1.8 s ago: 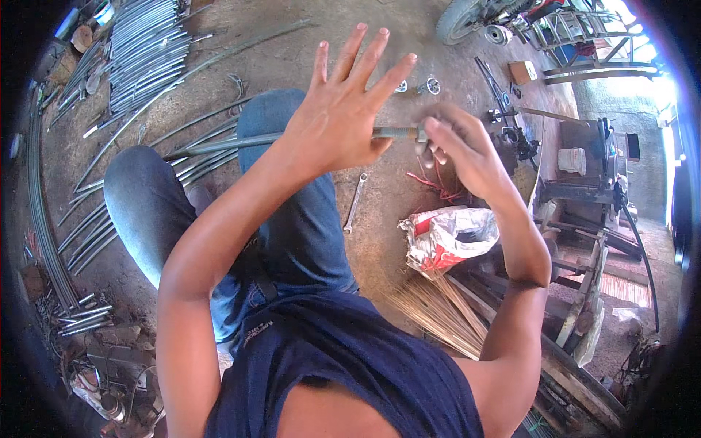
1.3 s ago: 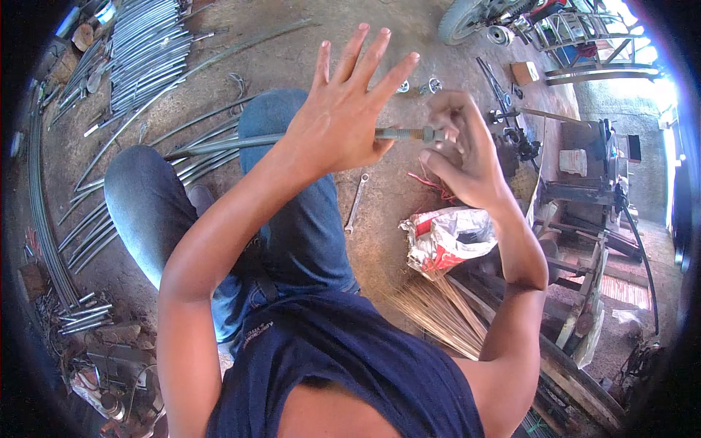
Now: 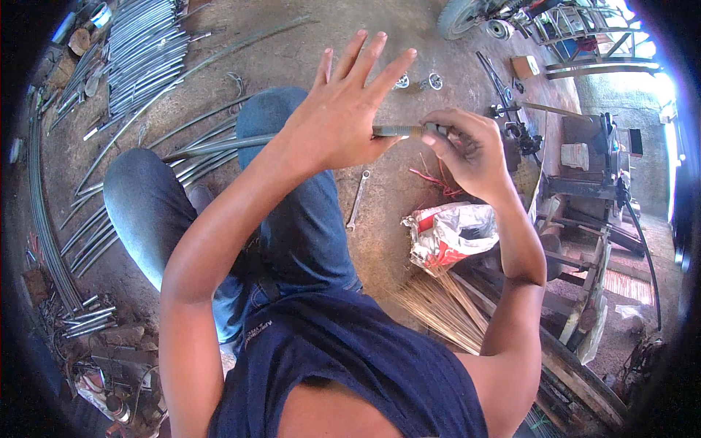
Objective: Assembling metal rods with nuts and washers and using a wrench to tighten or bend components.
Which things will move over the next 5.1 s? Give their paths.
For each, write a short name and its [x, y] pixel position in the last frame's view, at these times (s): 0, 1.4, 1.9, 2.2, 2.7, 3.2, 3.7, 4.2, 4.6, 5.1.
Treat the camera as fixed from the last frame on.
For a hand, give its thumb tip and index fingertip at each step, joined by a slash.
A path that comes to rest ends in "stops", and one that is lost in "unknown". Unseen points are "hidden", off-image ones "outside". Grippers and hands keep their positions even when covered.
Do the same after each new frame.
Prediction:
steel hex nut: [429, 130] [435, 135] [436, 136] [435, 135] [441, 138] stops
right hand: [425, 142]/[429, 130] [422, 144]/[423, 128] [428, 144]/[433, 124] [428, 154]/[428, 134] [437, 146]/[448, 121] [433, 158]/[431, 137] [433, 145]/[433, 128] [433, 145]/[435, 123] [438, 141]/[435, 132] [436, 150]/[437, 135]

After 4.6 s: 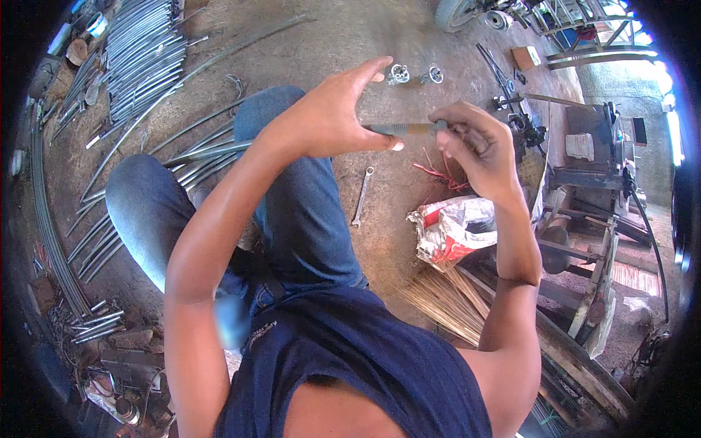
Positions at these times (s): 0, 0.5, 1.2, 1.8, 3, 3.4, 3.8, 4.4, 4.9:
long threaded metal rod: [248, 145] [248, 145] [248, 145] [249, 145] [271, 103] [216, 113] [200, 159] hidden hidden
steel hex nut: [441, 127] [442, 126] [447, 131] [447, 131] [422, 78] [386, 65] [398, 72] [411, 79] hidden
left hand: [389, 143]/[390, 57] [390, 143]/[390, 57] [391, 145]/[390, 60] [394, 147]/[391, 74] [358, 91]/[394, 55] [217, 94]/[204, 64] [218, 140]/[206, 119] [254, 142]/[245, 120] [249, 91]/[241, 72]
right hand: [437, 133]/[434, 124] [436, 143]/[436, 128] [438, 138]/[443, 117] [443, 136]/[442, 117] [419, 82]/[414, 80] [376, 69]/[372, 74] [316, 111]/[320, 110] [402, 76]/[404, 76] [395, 85]/[397, 82]

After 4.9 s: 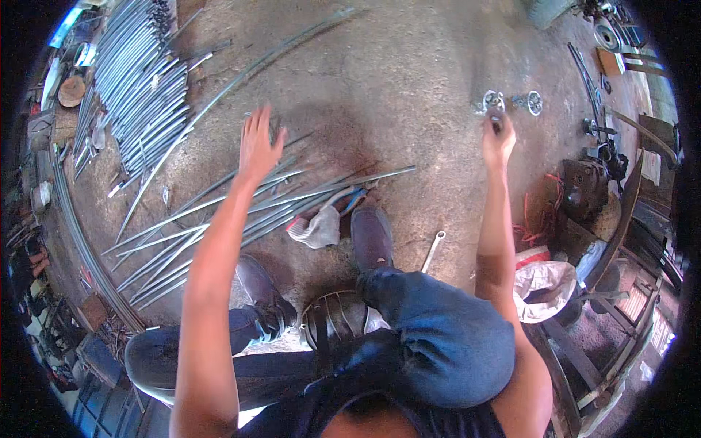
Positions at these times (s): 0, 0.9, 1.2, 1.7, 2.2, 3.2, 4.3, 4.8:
long threaded metal rod: [214, 103] [275, 130] [282, 368] outside outside outside outside outside
steel hex nut: hidden [417, 75] [583, 197] [557, 401] [548, 406] [551, 416] [554, 400] [570, 368]
silver combination wrench: [430, 256] [427, 260] [435, 270] [449, 293] [534, 435] outside outside [563, 397]
left hand: [281, 130]/[264, 103] [291, 126]/[281, 117] [303, 283]/[283, 272] [428, 405]/[417, 407] [513, 408]/[518, 412] [519, 424]/[523, 408] [519, 427]/[518, 413] [524, 418]/[523, 412]
right hand: [484, 118]/[486, 113] [423, 247]/[430, 248] [421, 238]/[426, 237] [457, 254]/[451, 248] [537, 408]/[546, 388] [526, 427]/[546, 419] [526, 416]/[540, 408] [563, 350]/[567, 343]

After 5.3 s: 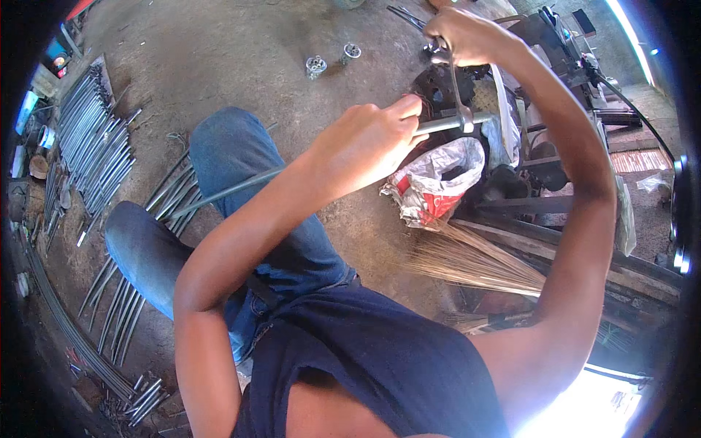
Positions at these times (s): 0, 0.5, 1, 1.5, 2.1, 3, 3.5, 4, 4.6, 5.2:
long threaded metal rod: [329, 153] [340, 164] [346, 171] [341, 166] [334, 154] [329, 150] [324, 150] [335, 160] stops
steel hex nut: [466, 120] [475, 138] [490, 147] [478, 135] [477, 117] [465, 115] [462, 114] [484, 131] [479, 133] [486, 127]
silver combination wrench: [453, 79] [465, 173] [468, 171] [469, 127] [474, 68] [524, 163] [506, 177] [480, 165] [483, 180] [465, 107]
left hand: [416, 143]/[397, 133] [426, 157]/[394, 148] [422, 135]/[419, 107] [412, 125]/[400, 96] [399, 115]/[397, 72] [398, 125]/[383, 95] [393, 131]/[382, 125] [409, 147]/[404, 134] [424, 156]/[414, 136] [421, 148]/[405, 135]
right hand: [429, 47]/[435, 38] [407, 25]/[427, 39] [493, 150]/[483, 195] [472, 102]/[467, 111] [441, 3]/[440, 9] [626, 243]/[586, 243] [513, 223]/[507, 222] [472, 166]/[463, 181] [487, 202]/[482, 231] [434, 81]/[438, 90]

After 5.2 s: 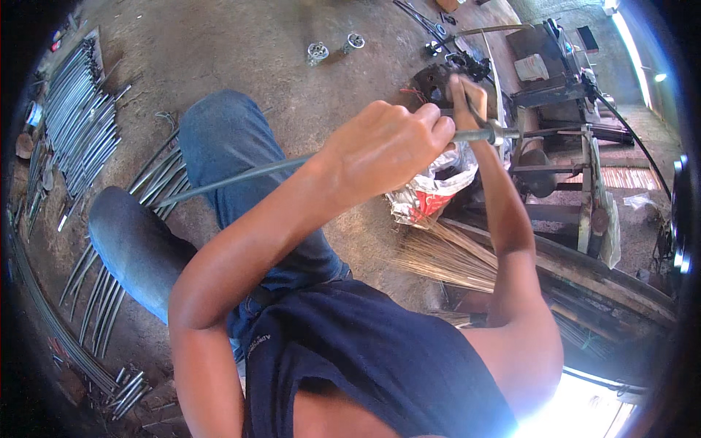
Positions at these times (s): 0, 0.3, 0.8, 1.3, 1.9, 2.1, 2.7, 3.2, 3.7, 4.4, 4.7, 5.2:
long threaded metal rod: [345, 152] [347, 150] [342, 143] [339, 143] [345, 152] [342, 149] [348, 145] [341, 132] [339, 130] [342, 135] [341, 135] [332, 131]
steel hex nut: [494, 134] [493, 132] [489, 122] [488, 125] [490, 136] [486, 132] [494, 125] [491, 111] [492, 112] [492, 113] [494, 115] [488, 118]
silver combination wrench: [475, 112] [476, 101] [482, 68] [544, 90] [539, 195] [521, 201] [473, 145] [474, 71] [480, 106] [485, 154] [474, 70] [563, 133]
left hand: [440, 151]/[425, 136] [437, 149]/[424, 134] [426, 140]/[422, 126] [415, 135]/[418, 125] [445, 151]/[413, 135] [440, 149]/[410, 132] [418, 137]/[415, 123] [416, 122]/[419, 111] [415, 118]/[412, 110] [428, 122]/[417, 117] [427, 127]/[417, 122] [419, 124]/[410, 116]
right hand: [447, 82]/[450, 91] [441, 93]/[438, 70] outside unknown

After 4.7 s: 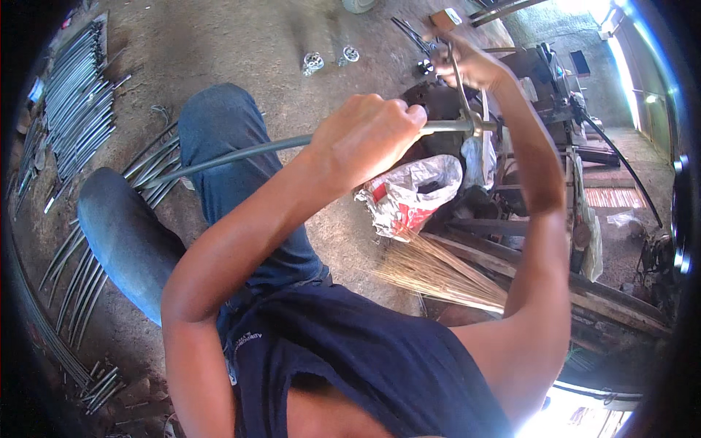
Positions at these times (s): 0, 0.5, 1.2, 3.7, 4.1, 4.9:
long threaded metal rod: [329, 136] [321, 131] [324, 135] [331, 141] [313, 131] [324, 140]
steel hex nut: [476, 126] [466, 120] [476, 120] [478, 129] [465, 112] [480, 128]
silver combination wrench: [459, 83] [537, 132] [454, 115] [456, 106] [529, 103] [464, 69]
left hand: [411, 132]/[401, 127] [403, 129]/[395, 122] [420, 133]/[402, 127] [426, 140]/[403, 135] [409, 130]/[390, 127] [418, 140]/[401, 138]
right hand: [435, 69]/[424, 54] [631, 132]/[636, 84] [426, 113]/[424, 107] [431, 111]/[429, 100] [637, 70]/[612, 37] [441, 34]/[429, 15]

